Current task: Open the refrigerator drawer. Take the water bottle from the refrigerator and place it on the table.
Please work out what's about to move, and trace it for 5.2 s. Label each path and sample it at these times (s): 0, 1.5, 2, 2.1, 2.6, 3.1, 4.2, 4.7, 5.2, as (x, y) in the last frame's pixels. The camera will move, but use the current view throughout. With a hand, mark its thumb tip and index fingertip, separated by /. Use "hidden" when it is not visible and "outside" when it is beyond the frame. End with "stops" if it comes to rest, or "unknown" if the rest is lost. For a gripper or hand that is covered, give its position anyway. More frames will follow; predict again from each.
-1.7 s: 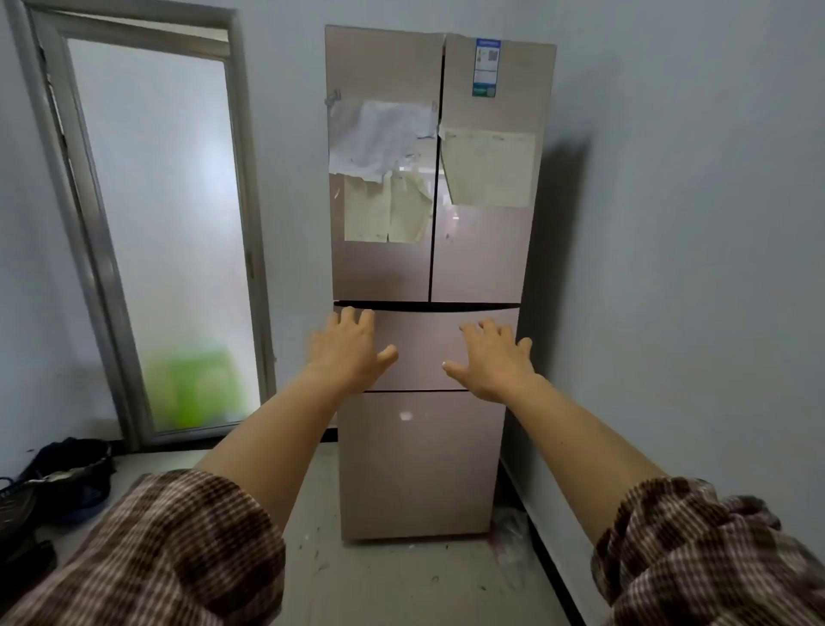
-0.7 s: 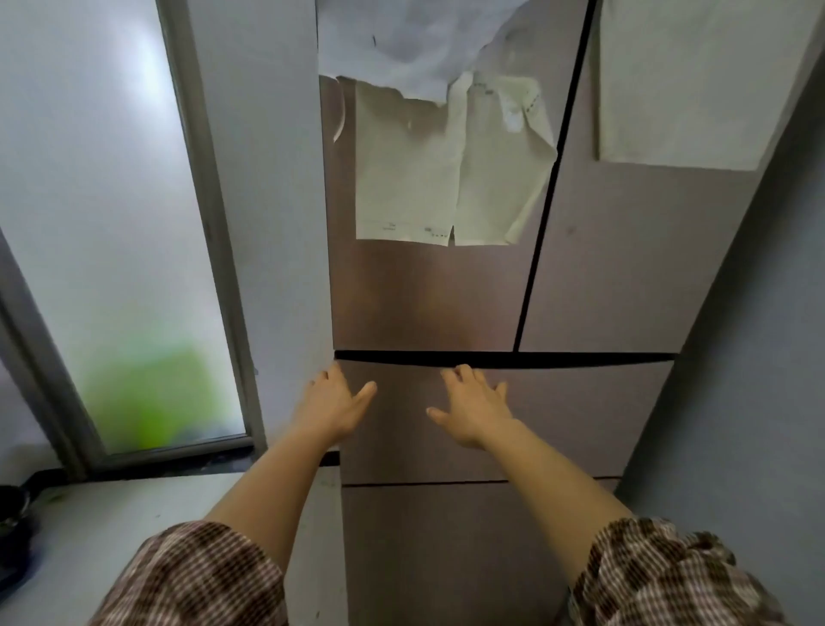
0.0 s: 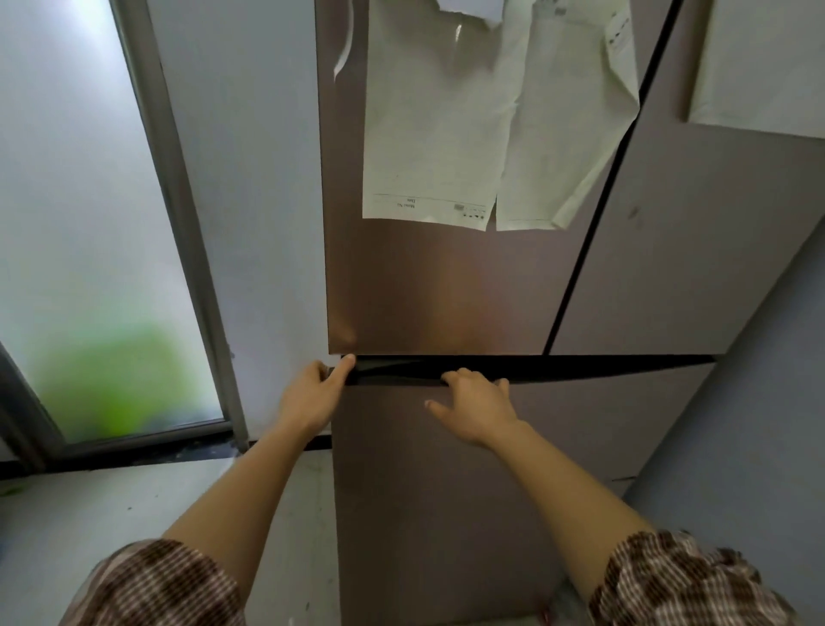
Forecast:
middle refrigerator door: (509, 478) outside outside outside (770, 470) stops
clear plastic refrigerator drawer: hidden (485, 406) (485, 406) (485, 406) (485, 406) (490, 403) (516, 439) (531, 465) (523, 461)
water bottle with red label: hidden hidden hidden hidden hidden hidden (586, 412) (586, 412) (537, 410)
water bottle with red label: hidden hidden hidden hidden hidden hidden (498, 422) (498, 422) (503, 462)
left hand: (349, 352)/(335, 378) outside outside outside (653, 502)/(633, 454) (477, 407)/(474, 415) (461, 432)/(474, 444) (476, 487)/(493, 504) (454, 433)/(443, 422)
right hand: (425, 395)/(443, 370) outside outside outside (754, 480)/(745, 449) (526, 409)/(531, 413) (546, 436)/(541, 439) (565, 481)/(559, 492) (556, 446)/(551, 442)

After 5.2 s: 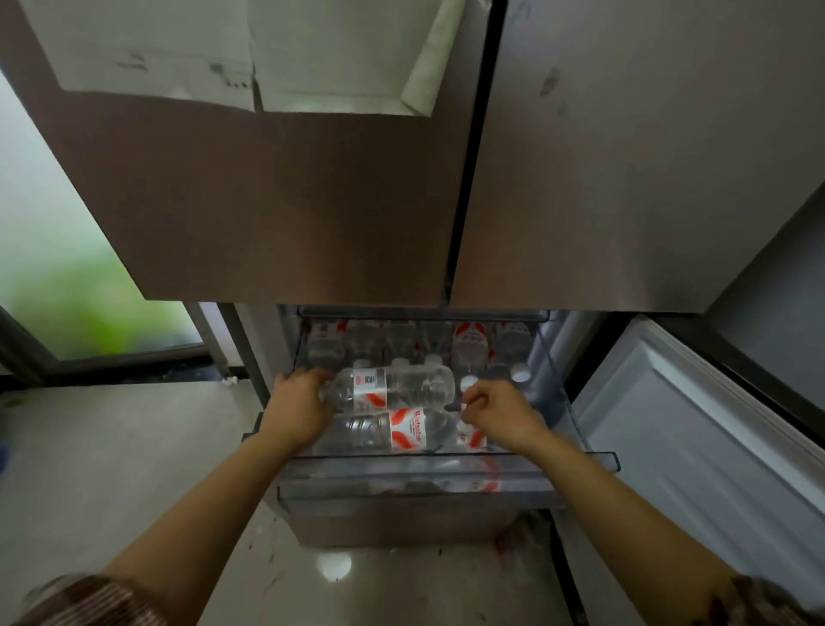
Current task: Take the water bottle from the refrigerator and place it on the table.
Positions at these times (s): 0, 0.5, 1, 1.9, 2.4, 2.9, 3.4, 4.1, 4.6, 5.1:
water bottle with red label: (389, 387) (377, 375) (363, 381) hidden hidden hidden hidden hidden hidden hidden
water bottle with red label: (393, 430) (388, 431) (394, 421) outside hidden hidden hidden hidden hidden hidden
left hand: (341, 392)/(337, 377) (324, 388)/(327, 358) (368, 370)/(366, 330) unknown
right hand: (463, 414)/(458, 410) (456, 436)/(449, 414) (415, 410)/(440, 393) outside unknown

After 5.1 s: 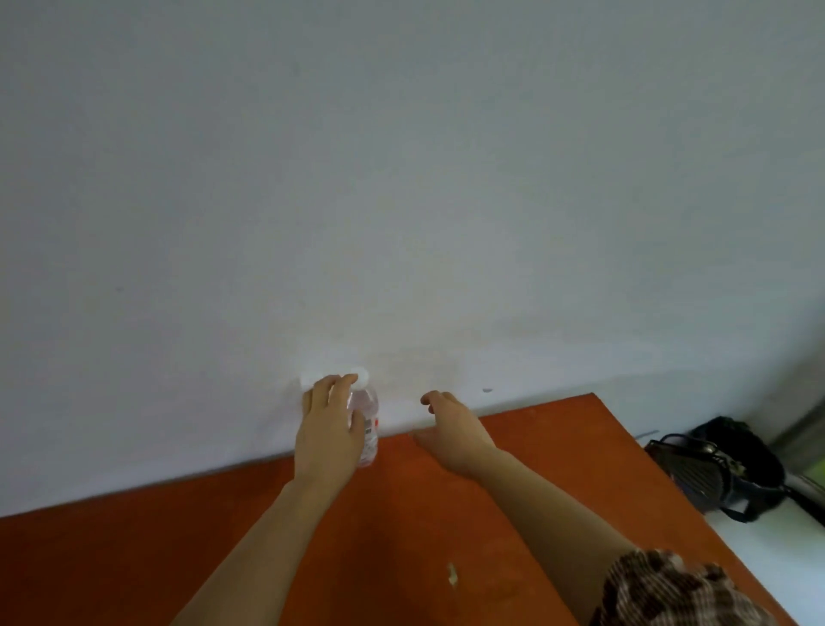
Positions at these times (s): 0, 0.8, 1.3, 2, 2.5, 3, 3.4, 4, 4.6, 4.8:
left hand: (356, 409)/(354, 376) outside unknown
right hand: (412, 427)/(423, 392) outside unknown

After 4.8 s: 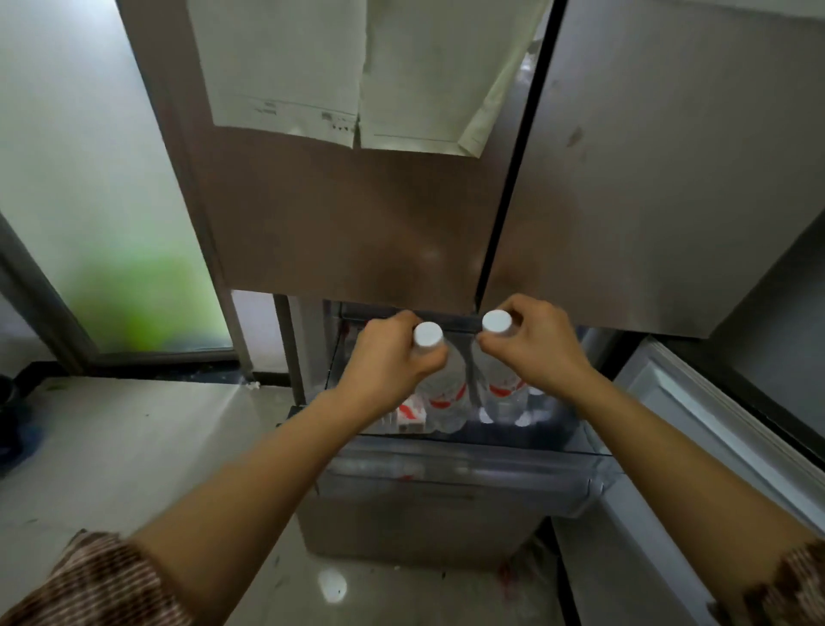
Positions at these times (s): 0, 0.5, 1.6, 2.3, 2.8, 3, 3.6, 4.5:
water bottle with red label: (441, 383) outside hidden hidden hidden hidden hidden hidden
water bottle with red label: (501, 372) outside hidden hidden hidden hidden hidden hidden
left hand: (443, 343)/(424, 343) outside unknown
right hand: (482, 336)/(491, 326) (36, 428)/(80, 405) unknown

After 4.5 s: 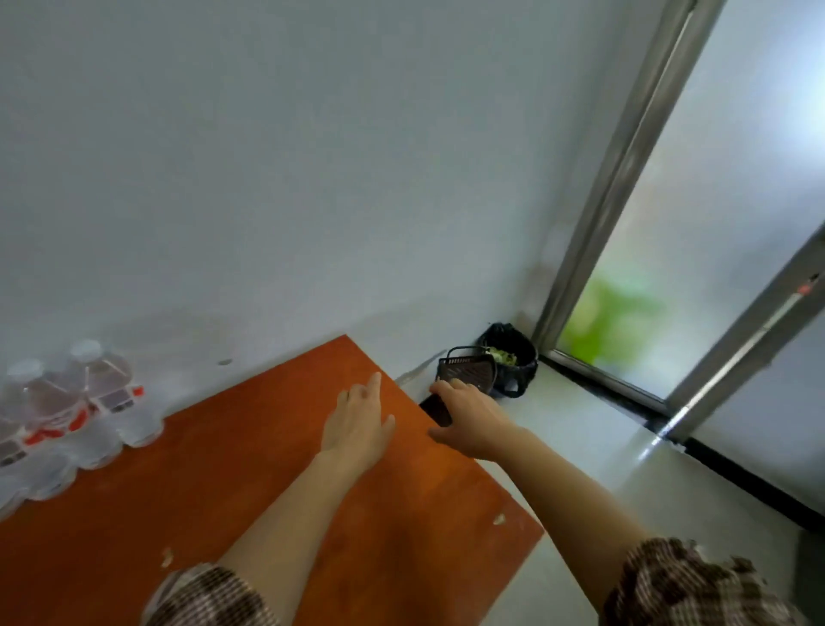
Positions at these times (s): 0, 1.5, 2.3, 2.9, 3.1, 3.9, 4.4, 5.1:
left hand: (393, 408)/(374, 365) outside outside outside outside outside outside outside
right hand: (426, 427)/(430, 383) outside outside outside outside outside outside outside

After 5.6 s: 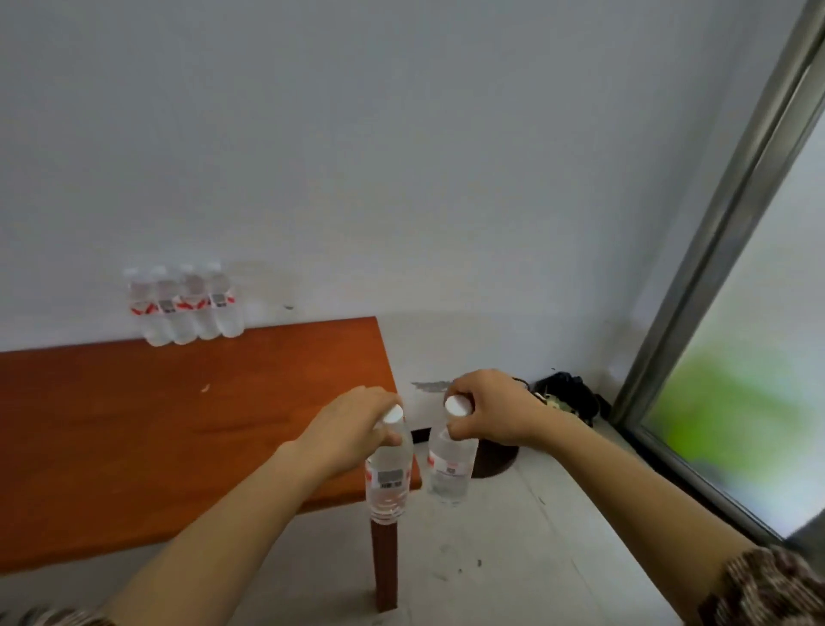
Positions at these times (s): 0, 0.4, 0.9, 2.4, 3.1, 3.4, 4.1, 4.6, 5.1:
water bottle with red label: (388, 469) (303, 375) (251, 320) (247, 302) (245, 296) (245, 296) hidden hidden hidden
water bottle with red label: (451, 454) (338, 361) (273, 309) (257, 281) (252, 275) (252, 275) hidden hidden hidden
left hand: (406, 431)/(406, 401) (304, 338)/(306, 319) (247, 288)/(249, 281) (232, 274)/(243, 261) (239, 265)/(246, 254) (276, 271)/(282, 266) (468, 432)/(477, 418) outside unknown
right hand: (448, 426)/(449, 413) (335, 335)/(333, 320) (272, 288)/(276, 282) (259, 268)/(266, 259) (263, 270)/(274, 257) (295, 281)/(306, 263) (503, 479)/(549, 454) outside unknown

